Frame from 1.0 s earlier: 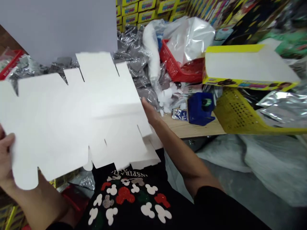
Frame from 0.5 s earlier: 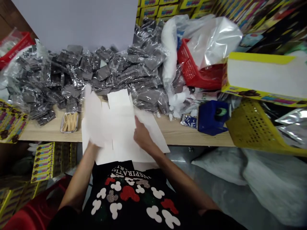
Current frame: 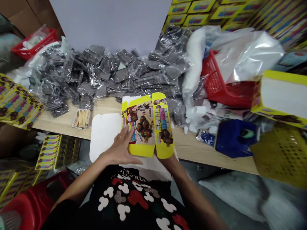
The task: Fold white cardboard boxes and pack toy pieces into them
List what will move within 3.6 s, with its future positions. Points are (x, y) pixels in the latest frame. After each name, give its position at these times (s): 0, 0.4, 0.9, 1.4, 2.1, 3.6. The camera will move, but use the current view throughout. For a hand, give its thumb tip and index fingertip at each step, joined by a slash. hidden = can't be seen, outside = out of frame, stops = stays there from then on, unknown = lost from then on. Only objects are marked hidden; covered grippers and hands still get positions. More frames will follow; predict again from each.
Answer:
white and yellow cardboard box: (145, 125) (130, 129) (127, 123) (138, 126) (140, 120) (130, 111)
left hand: (142, 156)/(132, 125) (119, 134)/(118, 121) (98, 138)/(92, 131) (121, 139)/(124, 123) (123, 120)/(120, 112) (119, 120)/(108, 113)

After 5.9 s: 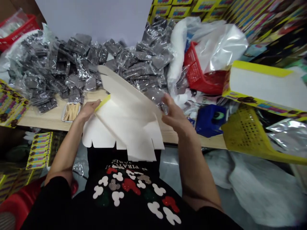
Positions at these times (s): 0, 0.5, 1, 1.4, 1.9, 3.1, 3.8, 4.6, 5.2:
white and yellow cardboard box: (127, 114) (121, 121) (117, 108) (120, 103) (120, 100) (124, 109) (128, 106) (130, 103) (130, 103)
left hand: (103, 99)/(101, 104) (108, 143)/(107, 136) (105, 125)/(106, 110) (102, 122)/(102, 122) unknown
right hand: (153, 111)/(158, 93) (134, 130)/(129, 124) (123, 107)/(125, 103) (127, 118)/(124, 112) (112, 126)/(109, 121) (138, 114)/(132, 113) (197, 93)/(196, 86) unknown

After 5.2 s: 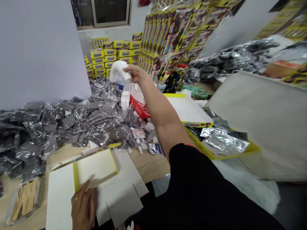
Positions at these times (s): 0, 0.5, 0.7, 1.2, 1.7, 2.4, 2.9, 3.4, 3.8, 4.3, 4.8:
plastic sleeve of stacked white cups: hidden (116, 76) (110, 78) (102, 92) (103, 90) stops
small white plastic cup: hidden hidden hidden (127, 114) (133, 115) (145, 122) (111, 163) (110, 163) stops
left hand: (90, 195)/(93, 190) (91, 194)/(93, 189) (92, 193)/(94, 188) (92, 191)/(94, 186) (92, 191)/(94, 184) (94, 193)/(92, 185) (115, 163)/(109, 151) (107, 156)/(102, 148) (107, 168)/(104, 156) (66, 203)/(66, 194) (79, 195)/(79, 187)

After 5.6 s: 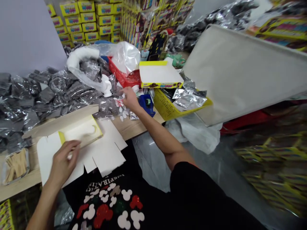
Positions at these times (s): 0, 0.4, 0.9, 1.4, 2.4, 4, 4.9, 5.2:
left hand: (80, 149)/(82, 146) (109, 104)/(109, 99) (103, 92)/(102, 88) (113, 97)/(108, 90) (93, 139)/(95, 136) (3, 181)/(6, 179) (14, 165)/(9, 166) (13, 169)/(15, 163)
right hand: (125, 99)/(119, 94) (121, 82)/(114, 78) (111, 80)/(106, 77) unknown

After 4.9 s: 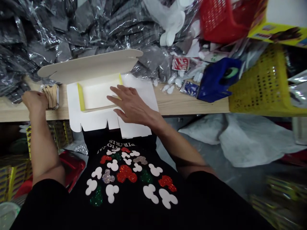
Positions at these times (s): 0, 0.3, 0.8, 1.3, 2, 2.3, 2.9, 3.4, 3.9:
blue and silver foil sachet: (190, 88) (190, 88) (190, 88) (190, 88) (190, 88) (190, 88) (211, 63) (238, 29) (217, 24)
wooden stick: hidden hidden (113, 99) (130, 101) hidden hidden hidden hidden hidden
small white plastic spoon: hidden hidden hidden (174, 73) (123, 94) hidden hidden hidden hidden
left hand: (44, 92)/(41, 93) (44, 93)/(44, 88) (107, 101)/(107, 99) (124, 105)/(125, 103) (121, 98)/(122, 94) (135, 89)/(139, 85) (127, 110)/(129, 102) (114, 100)/(115, 99) (126, 94)/(128, 92)
right hand: (116, 110)/(108, 99) (117, 104)/(113, 100) (179, 90)/(170, 81) (185, 77)/(184, 71) (177, 83)/(169, 78) (196, 86)/(192, 80) (183, 66)/(178, 62) (235, 28)/(235, 22) (209, 28)/(219, 24)

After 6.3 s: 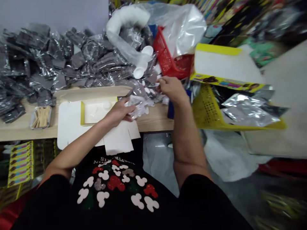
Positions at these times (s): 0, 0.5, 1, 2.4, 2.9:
blue and silver foil sachet: (136, 105) (77, 111) (80, 114) (83, 113) (106, 108)
clear packet of gray toy pieces: (153, 85) (161, 86) (181, 73) (94, 116) hidden
left hand: (137, 106)/(135, 103) (79, 111)/(71, 109) (82, 114)/(76, 114) (83, 112)/(81, 111) (107, 110)/(102, 104)
right hand: (150, 87)/(151, 88) (168, 80)/(167, 78) (195, 48)/(200, 51) (144, 96)/(146, 96) unknown

